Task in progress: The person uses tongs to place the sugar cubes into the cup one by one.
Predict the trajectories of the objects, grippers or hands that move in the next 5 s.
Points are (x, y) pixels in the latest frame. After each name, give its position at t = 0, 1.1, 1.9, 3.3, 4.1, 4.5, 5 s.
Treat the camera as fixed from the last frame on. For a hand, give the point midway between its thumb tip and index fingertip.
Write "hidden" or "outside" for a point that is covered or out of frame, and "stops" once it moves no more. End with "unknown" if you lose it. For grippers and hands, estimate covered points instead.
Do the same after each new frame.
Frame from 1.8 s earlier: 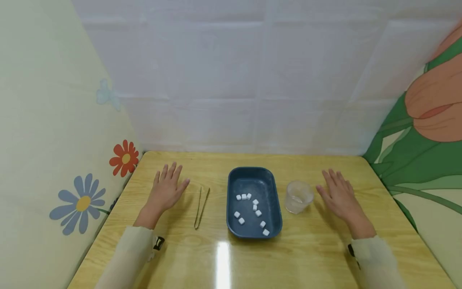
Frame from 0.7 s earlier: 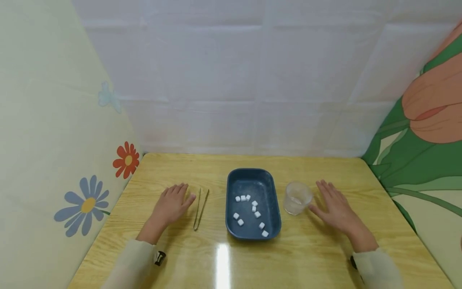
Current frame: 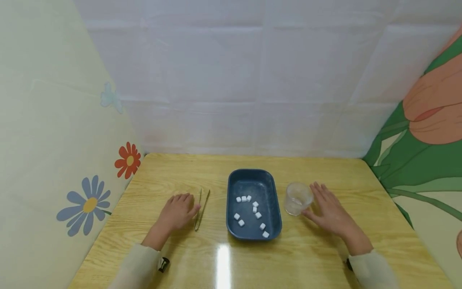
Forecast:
metal tongs: (201, 210) (204, 206) (202, 199) (205, 190) (211, 191) (215, 189) (221, 192)
left hand: (196, 203) (205, 213) (197, 211) (204, 197) (211, 196) (216, 194) (220, 199)

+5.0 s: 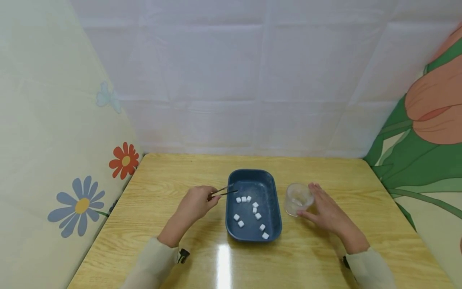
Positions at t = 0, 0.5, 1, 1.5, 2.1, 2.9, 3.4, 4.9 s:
metal tongs: (220, 193) (222, 195) (226, 195) (228, 196) (232, 196) (233, 196) (232, 195) (246, 189)
white sugar cube: (238, 200) (238, 200) (238, 200) (238, 200) (239, 200) (239, 199) (239, 198) (256, 190)
left hand: (220, 199) (223, 201) (226, 198) (228, 202) (228, 200) (228, 200) (228, 199) (241, 194)

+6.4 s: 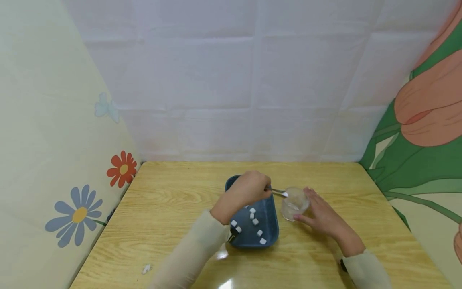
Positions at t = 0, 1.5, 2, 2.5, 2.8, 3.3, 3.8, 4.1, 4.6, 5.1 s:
metal tongs: (275, 191) (292, 199) (293, 201) (293, 203) (294, 204) (288, 198) (274, 188) (262, 186) (245, 185) (232, 193)
white sugar cube: (285, 194) (301, 203) (301, 206) (300, 208) (297, 208) stops
left hand: (271, 196) (289, 202) (291, 204) (290, 206) (292, 206) (286, 202) (271, 194) (260, 190) (243, 191) (231, 195)

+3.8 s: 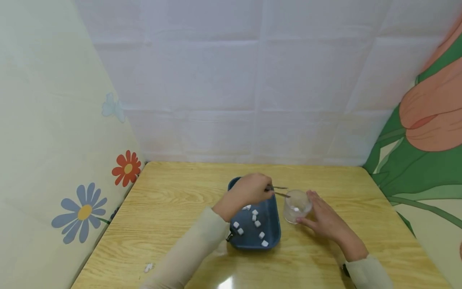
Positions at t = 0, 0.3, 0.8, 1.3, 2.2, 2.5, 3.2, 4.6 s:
metal tongs: (276, 190) (265, 188) (248, 187) (235, 194) (232, 201) (232, 201) (234, 201) (234, 197)
left hand: (273, 196) (263, 192) (246, 193) (234, 196) (230, 205) (231, 204) (232, 206) (233, 202)

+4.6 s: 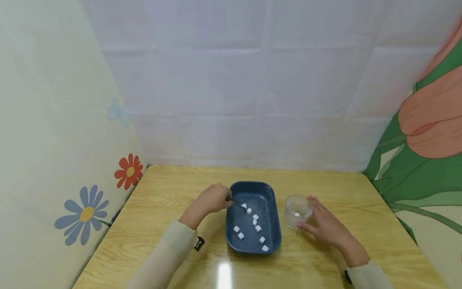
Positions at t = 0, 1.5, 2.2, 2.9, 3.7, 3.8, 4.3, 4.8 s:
metal tongs: (234, 201) (251, 195) (268, 194) (280, 195) (288, 200) (289, 201) (292, 205) (295, 209)
white sugar cube: (244, 206) (263, 198) (279, 198) (292, 199) (300, 206) (300, 207) (301, 211) (302, 214)
left hand: (233, 206) (251, 198) (266, 198) (279, 199) (288, 204) (288, 205) (290, 208) (292, 210)

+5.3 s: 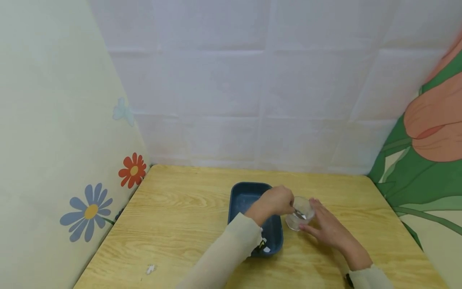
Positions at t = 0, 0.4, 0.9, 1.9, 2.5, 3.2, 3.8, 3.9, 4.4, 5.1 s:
metal tongs: (297, 212) (297, 213) (296, 210) (279, 195) (261, 193) (247, 197) (241, 203) stops
left hand: (294, 214) (294, 215) (294, 214) (277, 199) (259, 196) (247, 200) (240, 205) (240, 206) stops

